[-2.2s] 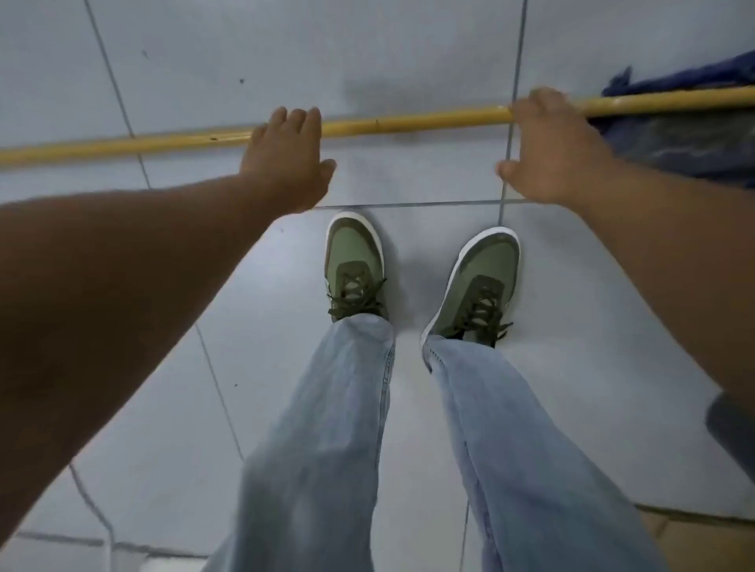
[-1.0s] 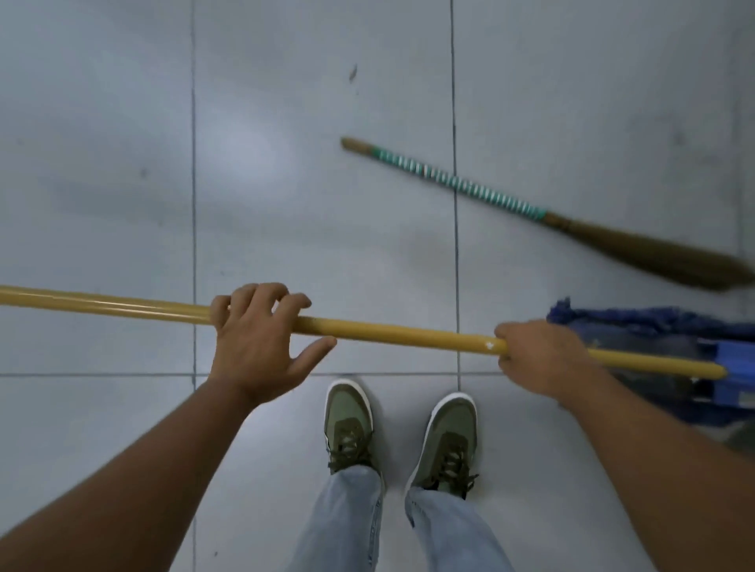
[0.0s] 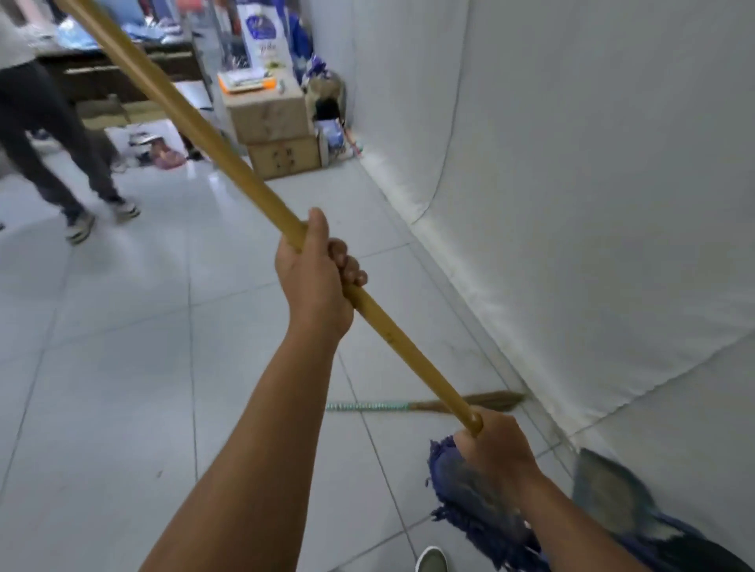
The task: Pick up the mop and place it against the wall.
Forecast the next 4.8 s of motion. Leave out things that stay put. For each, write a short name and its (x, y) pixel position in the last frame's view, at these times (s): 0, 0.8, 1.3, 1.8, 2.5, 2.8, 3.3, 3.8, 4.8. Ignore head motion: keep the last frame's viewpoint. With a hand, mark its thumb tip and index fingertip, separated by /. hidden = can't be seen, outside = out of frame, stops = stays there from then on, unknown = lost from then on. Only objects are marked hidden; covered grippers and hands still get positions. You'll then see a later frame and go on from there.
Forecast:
blue flat mop with yellow handle: (375, 316) outside hidden hidden hidden hidden hidden hidden hidden
right hand: (469, 437)/(476, 446) outside unknown

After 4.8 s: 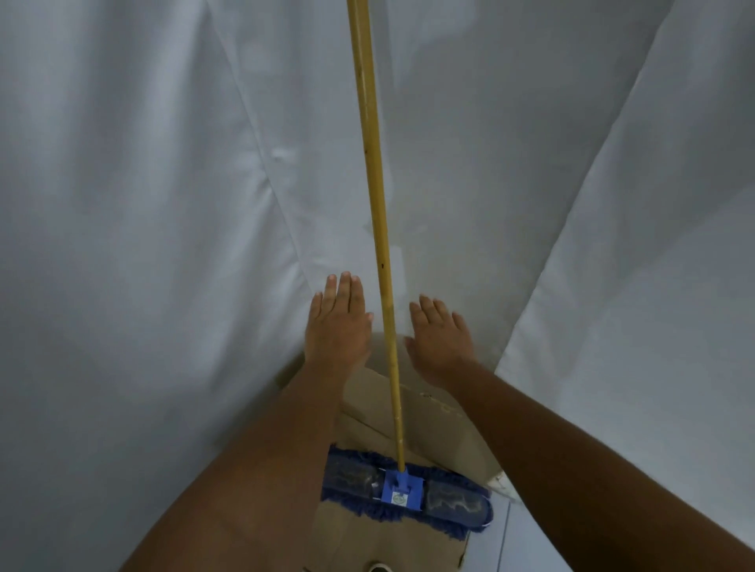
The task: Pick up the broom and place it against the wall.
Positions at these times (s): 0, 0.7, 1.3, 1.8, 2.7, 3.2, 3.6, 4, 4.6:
left hand: (370, 310)/(352, 274) (194, 438)/(65, 369) unknown
right hand: (408, 330)/(416, 295) (386, 324)/(389, 222) unknown

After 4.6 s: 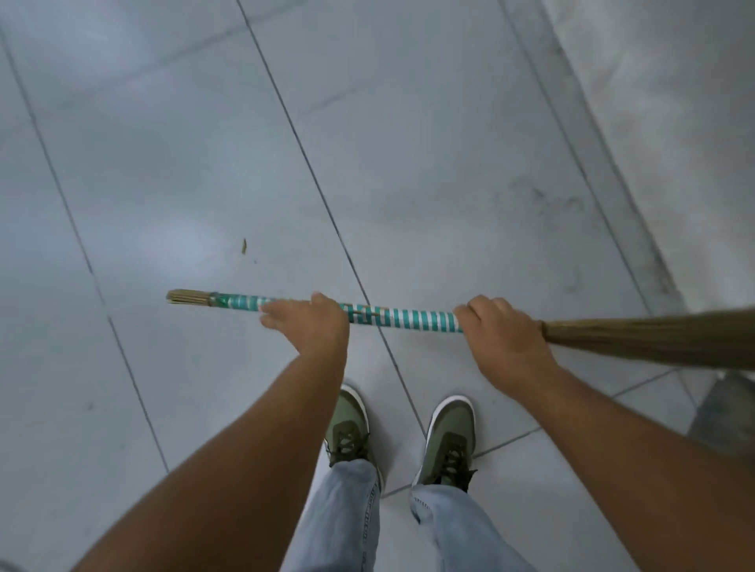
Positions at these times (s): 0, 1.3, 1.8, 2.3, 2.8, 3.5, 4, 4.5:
straw broom with green striped handle: (454, 322) hidden hidden hidden hidden outside outside outside

